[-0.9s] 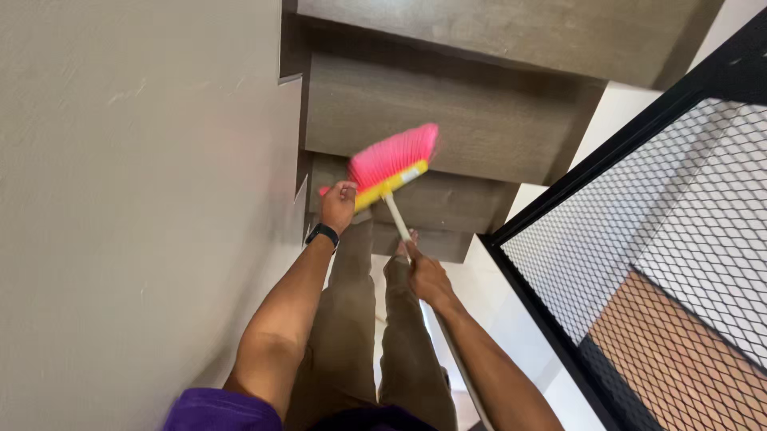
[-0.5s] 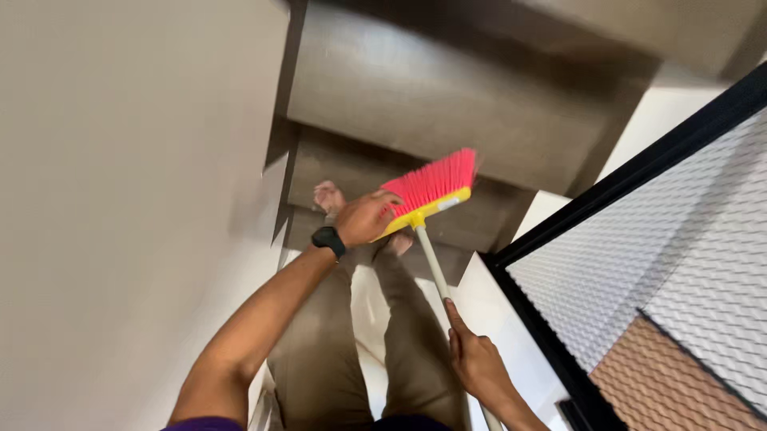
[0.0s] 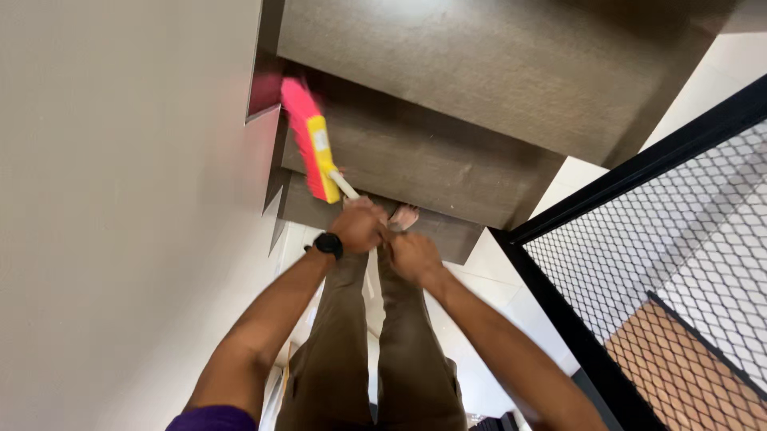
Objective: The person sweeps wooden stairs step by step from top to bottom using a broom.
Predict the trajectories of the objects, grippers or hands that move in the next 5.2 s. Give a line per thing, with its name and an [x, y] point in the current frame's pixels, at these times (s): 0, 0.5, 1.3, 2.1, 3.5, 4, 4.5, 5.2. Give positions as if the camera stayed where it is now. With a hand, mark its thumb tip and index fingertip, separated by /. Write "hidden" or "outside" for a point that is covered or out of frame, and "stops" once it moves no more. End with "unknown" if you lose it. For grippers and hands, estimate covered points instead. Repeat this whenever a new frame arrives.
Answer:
broom with red bristles, yellow head and cream handle: [334, 175] [325, 155] [408, 165] [422, 260] [487, 154] [449, 148] [450, 149] [274, 70]
left hand: [376, 237]/[377, 232] [355, 202]/[346, 175] [347, 219]/[351, 211] [359, 224]/[364, 218] [346, 228]/[351, 221] [338, 231]/[342, 223] [329, 215]/[331, 207] [331, 279]/[333, 270]
right hand: [388, 246]/[381, 225] [392, 217]/[373, 187] [462, 248]/[448, 222] [436, 336]/[435, 321] [475, 245]/[482, 226] [469, 250]/[471, 229] [493, 232]/[487, 206] [343, 142]/[332, 116]

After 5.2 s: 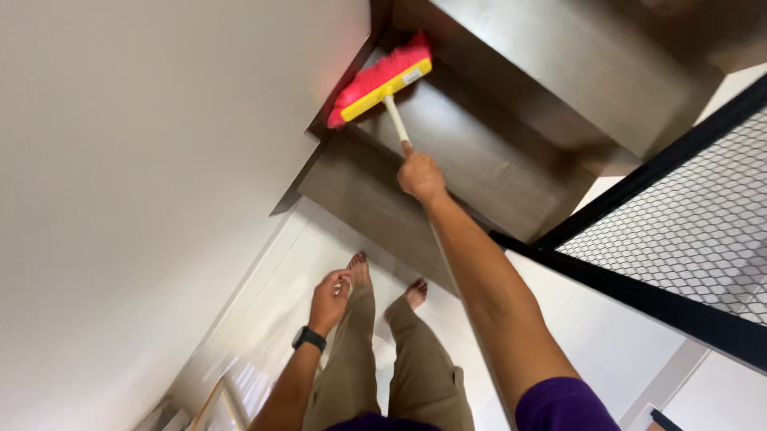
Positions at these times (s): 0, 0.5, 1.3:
broom with red bristles, yellow head and cream handle: [388, 97] [418, 217] [395, 191]
left hand: [348, 276]/[352, 269] [411, 275]/[421, 250] [422, 227]/[428, 224]
right hand: [412, 164]/[408, 146] [455, 271]/[448, 253] [610, 397]/[675, 376]

